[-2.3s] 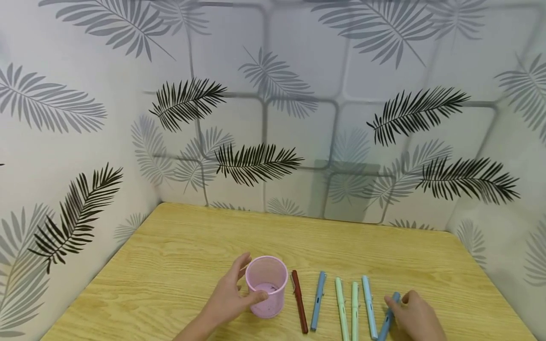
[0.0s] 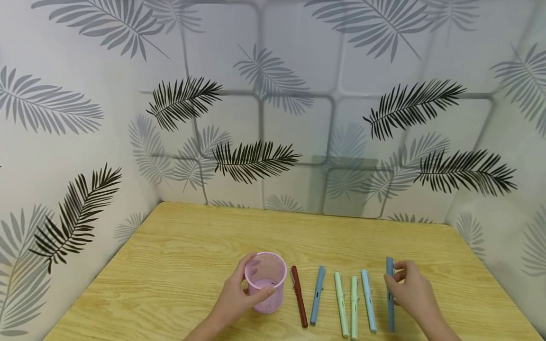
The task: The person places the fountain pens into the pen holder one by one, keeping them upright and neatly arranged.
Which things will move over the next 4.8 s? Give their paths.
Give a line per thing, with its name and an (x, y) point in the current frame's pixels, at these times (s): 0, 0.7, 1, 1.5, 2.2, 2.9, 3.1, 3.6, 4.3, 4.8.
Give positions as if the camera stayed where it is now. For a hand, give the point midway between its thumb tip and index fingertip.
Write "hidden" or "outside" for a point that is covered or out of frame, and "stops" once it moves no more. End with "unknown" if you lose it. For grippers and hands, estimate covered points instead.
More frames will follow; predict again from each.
steel-blue fountain pen: (391, 295) (371, 280) (353, 273) (333, 261) (310, 248) (289, 242) (285, 242) (277, 251) (276, 265) (267, 266)
right hand: (382, 263) (365, 252) (350, 248) (333, 239) (314, 231) (294, 227) (290, 227) (282, 235) (280, 242) (283, 245)

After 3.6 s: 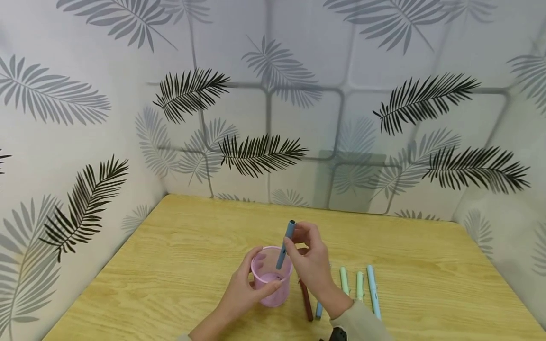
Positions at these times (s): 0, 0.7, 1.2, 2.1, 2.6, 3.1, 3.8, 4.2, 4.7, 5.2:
steel-blue fountain pen: (285, 245) (282, 260) (273, 261) stops
right hand: (289, 229) (287, 237) (290, 239) (314, 244) (326, 246) (336, 249) (351, 252) (361, 255) (364, 261) (368, 272)

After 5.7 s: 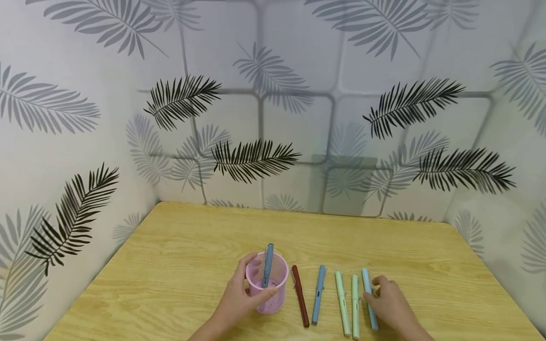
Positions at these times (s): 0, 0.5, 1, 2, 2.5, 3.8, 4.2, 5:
light blue fountain pen: (369, 299) (365, 298) (367, 296) (369, 285) (365, 277) (337, 265) (324, 262) (300, 250)
right hand: (362, 280) (361, 281) (361, 282) (364, 269) (360, 261) (334, 252) (322, 251) (299, 240)

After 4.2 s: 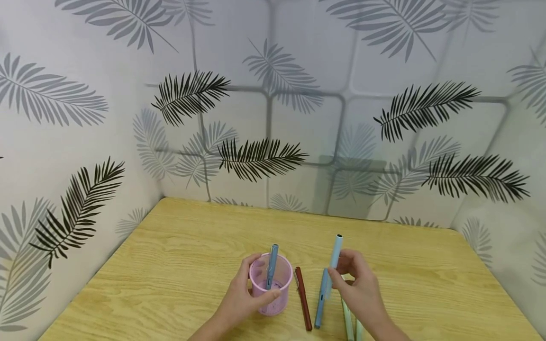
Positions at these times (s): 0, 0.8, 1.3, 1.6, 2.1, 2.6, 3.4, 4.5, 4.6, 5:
light blue fountain pen: (334, 266) (309, 253) (294, 252) (290, 255) (289, 260) (288, 266) (278, 264) stops
right hand: (328, 254) (306, 242) (293, 241) (289, 245) (288, 250) (288, 256) (297, 254) (317, 259) (319, 258) (329, 259)

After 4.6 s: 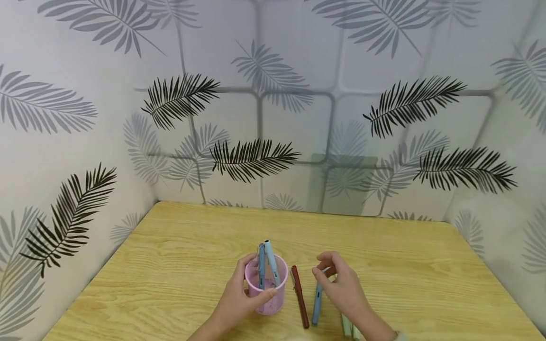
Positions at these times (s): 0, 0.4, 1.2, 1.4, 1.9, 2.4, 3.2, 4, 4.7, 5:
light green fountain pen: (356, 332) (356, 332) (356, 332) (356, 332) (356, 332) (353, 310) (355, 307) (358, 305) (358, 298) (352, 295)
right hand: (313, 256) (323, 257) (340, 262) (344, 266) (349, 273) (350, 279) (352, 281) (356, 276) (356, 270) (355, 267)

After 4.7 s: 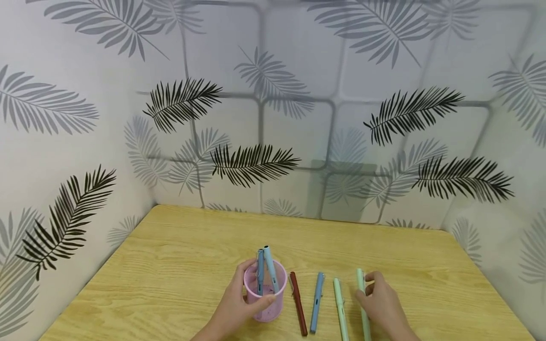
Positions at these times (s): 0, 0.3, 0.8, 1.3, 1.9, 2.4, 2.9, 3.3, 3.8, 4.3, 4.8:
light green fountain pen: (363, 305) (361, 302) (355, 299) (351, 294) (339, 287) (332, 280) (317, 271) (307, 261) (290, 253) (285, 258) (284, 266)
right hand: (355, 277) (354, 274) (349, 270) (344, 266) (335, 259) (328, 256) (316, 249) (307, 242) (293, 236) (287, 242) (286, 251)

